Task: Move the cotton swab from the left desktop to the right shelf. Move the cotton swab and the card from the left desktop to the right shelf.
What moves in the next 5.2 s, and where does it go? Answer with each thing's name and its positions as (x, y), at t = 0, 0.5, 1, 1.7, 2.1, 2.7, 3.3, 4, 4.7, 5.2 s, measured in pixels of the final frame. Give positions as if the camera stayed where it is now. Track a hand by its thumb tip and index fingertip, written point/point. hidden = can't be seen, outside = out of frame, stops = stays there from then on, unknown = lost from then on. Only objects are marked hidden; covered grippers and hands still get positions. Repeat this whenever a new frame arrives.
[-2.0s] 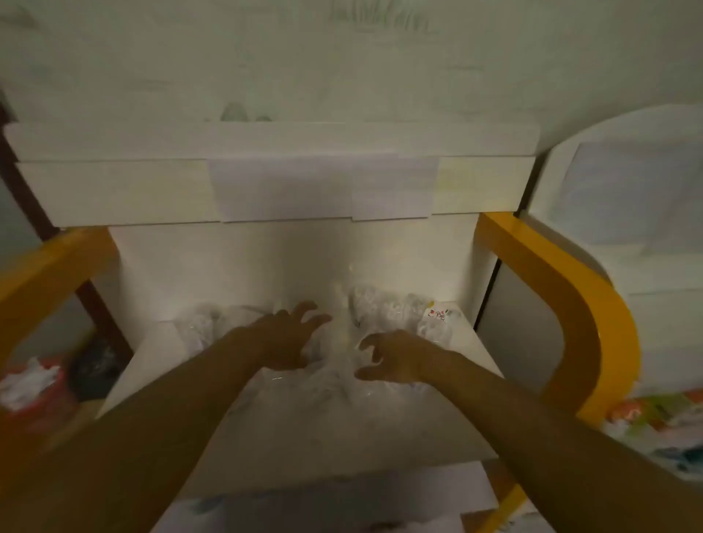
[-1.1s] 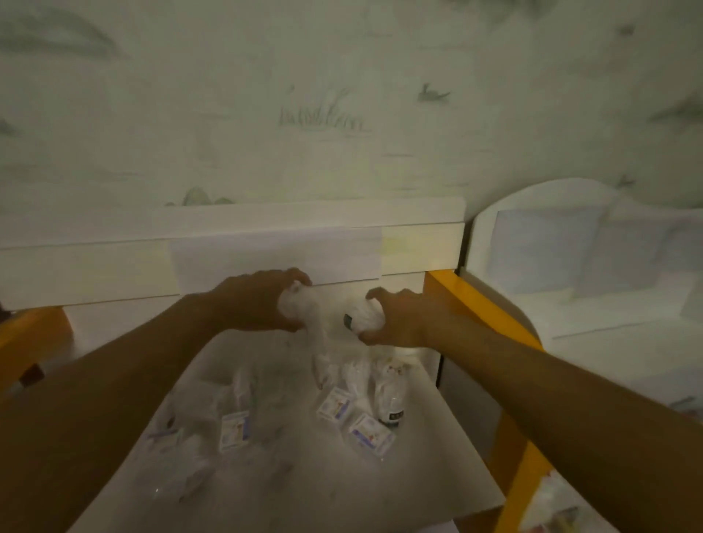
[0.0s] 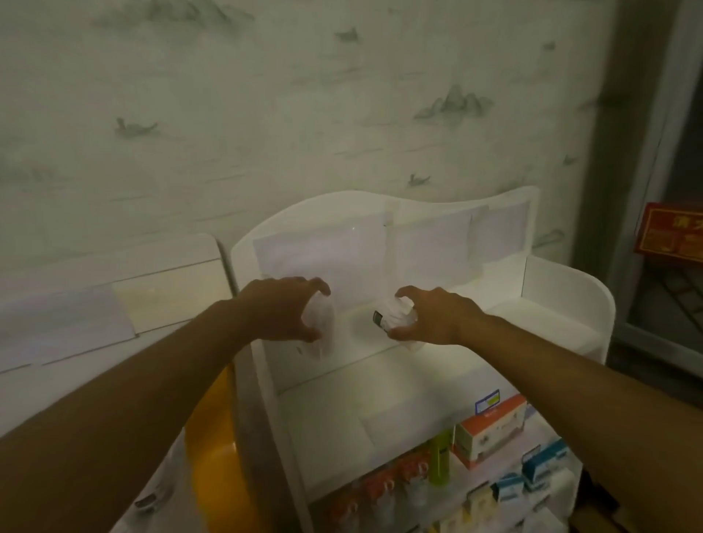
clear round pack of cotton swabs: (317, 323) (383, 315) (445, 310) (471, 318) (463, 318) (457, 318) stops
cotton swab bag with black label: (394, 316) (447, 298) (510, 295) (514, 300) (512, 298) (509, 307) stops
left hand: (326, 336)/(330, 288) (388, 321)/(395, 286) (452, 314)/(455, 290) (479, 319)/(479, 297) (469, 320)/(471, 296) (452, 312)/(454, 288) (355, 299)/(353, 285) (77, 433)/(93, 396) outside/(14, 477) outside
right hand: (384, 331)/(396, 294) (440, 310)/(450, 278) (509, 305)/(515, 284) (513, 304)/(521, 293) (514, 306)/(518, 284) (508, 299)/(505, 283) (426, 275)/(417, 263) (184, 357)/(186, 331) (103, 415)/(113, 390) (71, 480)/(95, 449)

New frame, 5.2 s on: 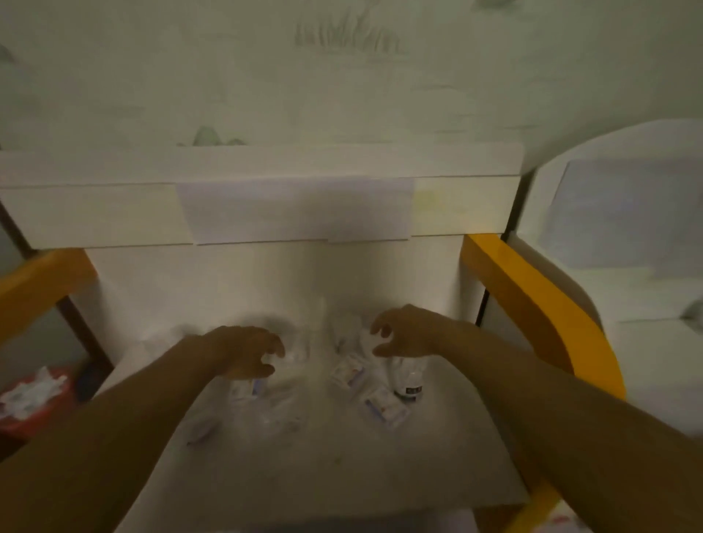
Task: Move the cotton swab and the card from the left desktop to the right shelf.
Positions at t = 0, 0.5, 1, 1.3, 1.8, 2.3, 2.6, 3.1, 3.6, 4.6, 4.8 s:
flat box with blue and white label: (350, 371) (354, 369) (355, 370) (349, 351) (400, 246) (666, 225) outside outside (696, 320) outside outside
cotton swab bag with black label: (409, 380) (405, 372) (411, 377) (415, 366) (468, 255) outside outside outside outside outside outside
left hand: (276, 365)/(287, 350) (349, 377)/(354, 342) (359, 382)/(355, 355) (351, 370)/(355, 332) (404, 267)/(416, 227) outside/(667, 202) outside outside (691, 330)/(701, 302) outside outside/(697, 299)
right hand: (371, 350)/(372, 330) (401, 377)/(392, 340) (407, 390)/(404, 341) (410, 374)/(404, 331) (451, 261)/(449, 211) outside outside outside outside outside outside

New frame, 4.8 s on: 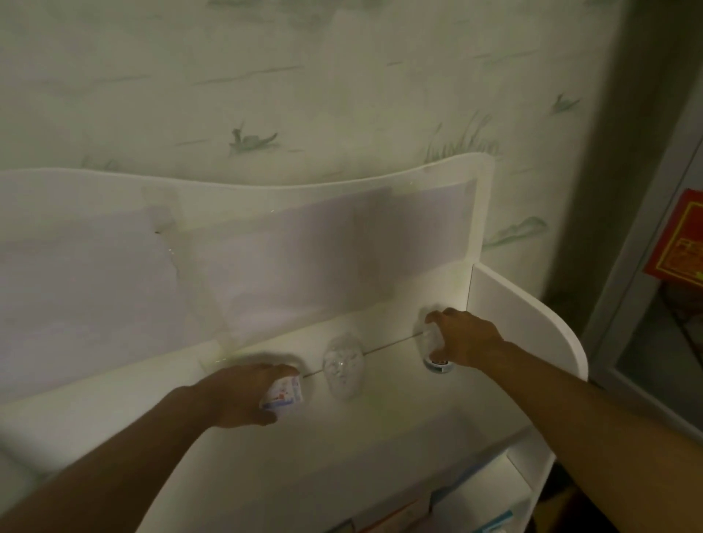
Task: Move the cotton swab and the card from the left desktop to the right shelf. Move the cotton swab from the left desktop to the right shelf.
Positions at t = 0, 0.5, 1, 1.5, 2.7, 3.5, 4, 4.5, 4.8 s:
flat box with blue and white label: (282, 393) (195, 429) (137, 469) (128, 472) stops
left hand: (281, 413)/(299, 360) (190, 451)/(209, 392) (118, 497)/(150, 431) outside/(13, 387) outside outside outside outside outside
right hand: (431, 355)/(425, 319) (334, 345)/(334, 317) (223, 408)/(227, 377) (116, 380)/(129, 340) outside outside outside outside outside

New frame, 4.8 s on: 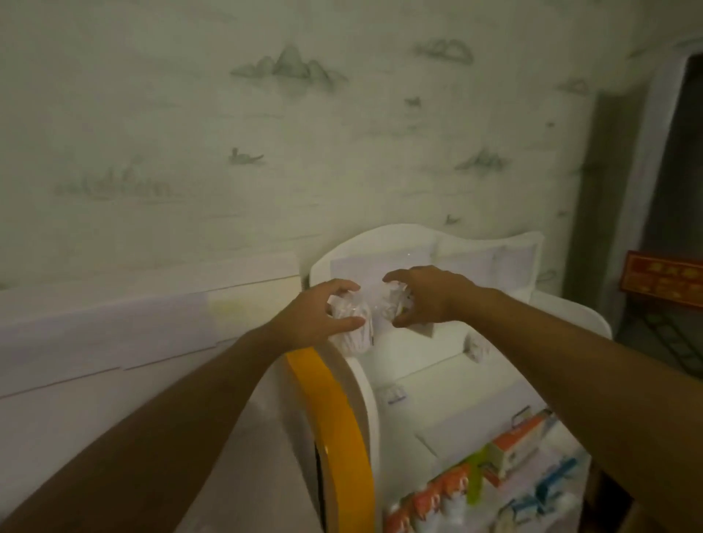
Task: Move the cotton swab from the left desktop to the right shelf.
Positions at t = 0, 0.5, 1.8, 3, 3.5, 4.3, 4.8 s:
clear bag of cotton swabs: (350, 322) (464, 347) (431, 348) (508, 307) (535, 335) (546, 325) hidden
cotton swab bag with colorful label: (398, 303) (514, 327) (465, 356) (469, 363) stops
left hand: (362, 318)/(360, 286) (474, 350)/(465, 319) (432, 361)/(427, 339) (509, 317)/(500, 297) (536, 344)/(529, 324) (513, 316)/(506, 303) (406, 306)/(405, 294)
right hand: (388, 324)/(383, 276) (514, 344)/(500, 300) (470, 366)/(452, 338) (508, 319)/(497, 312) (558, 320)/(549, 314) (552, 302)/(539, 293) (454, 287)/(438, 271)

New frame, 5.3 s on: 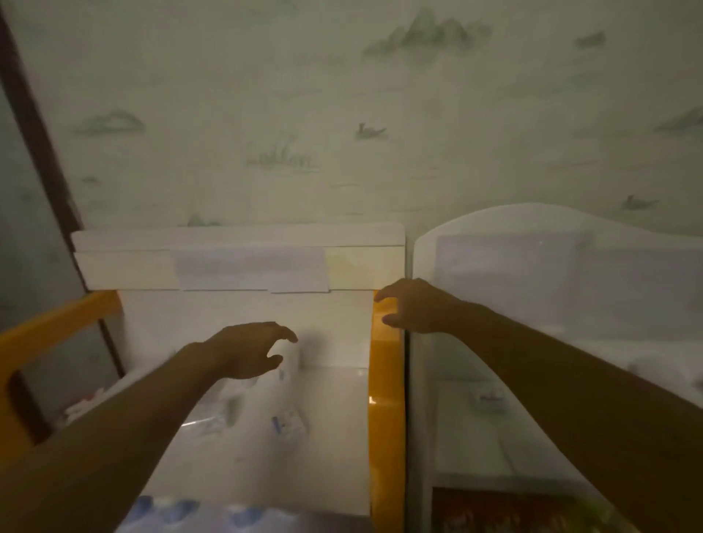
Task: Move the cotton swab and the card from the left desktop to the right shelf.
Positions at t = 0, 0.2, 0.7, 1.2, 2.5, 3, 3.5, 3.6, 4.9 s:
clear plastic cotton swab box: (205, 420) (205, 420) (205, 420) (205, 420) (276, 298) (443, 305) (529, 389) (543, 382) (492, 334)
flat box with blue and white label: (289, 424) (289, 424) (289, 424) (289, 424) (317, 307) (505, 334) (611, 442) (607, 431) (477, 382)
left hand: (284, 355)/(300, 334) (248, 380)/(264, 357) (210, 388)/(223, 370) (239, 393)/(251, 379) (274, 320)/(298, 283) (446, 332)/(470, 276) (527, 408)/(551, 365) (540, 404)/(561, 360) (500, 351)/(503, 312)
right hand: (381, 319)/(376, 298) (337, 330)/(335, 313) (286, 336)/(286, 323) (276, 385)/(284, 372) (305, 323)/(318, 285) (489, 349)/(500, 297) (604, 456)/(610, 396) (599, 446)/(605, 388) (481, 386)/(478, 352)

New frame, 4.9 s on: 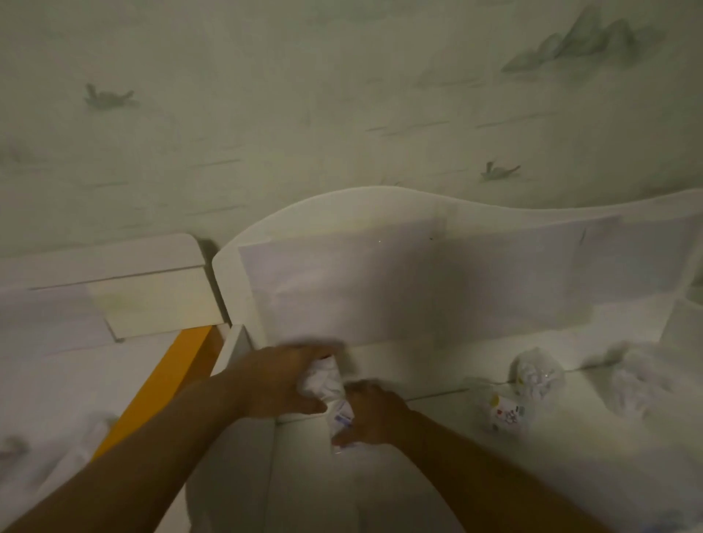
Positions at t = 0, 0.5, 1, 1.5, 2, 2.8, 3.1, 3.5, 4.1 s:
clear plastic cotton swab box: (323, 379) (448, 383) (652, 423) outside outside hidden hidden hidden hidden
left hand: (329, 405)/(341, 342) (447, 407)/(458, 353) (660, 451)/(646, 395) outside/(699, 399) outside/(676, 382) (508, 334)/(513, 316) (353, 355)/(358, 324) (44, 432)/(55, 387) outside
right hand: (334, 437)/(341, 382) (478, 389)/(476, 365) (694, 383)/(684, 363) outside outside (570, 318)/(551, 299) (443, 343)/(424, 313) (194, 409)/(191, 357) outside

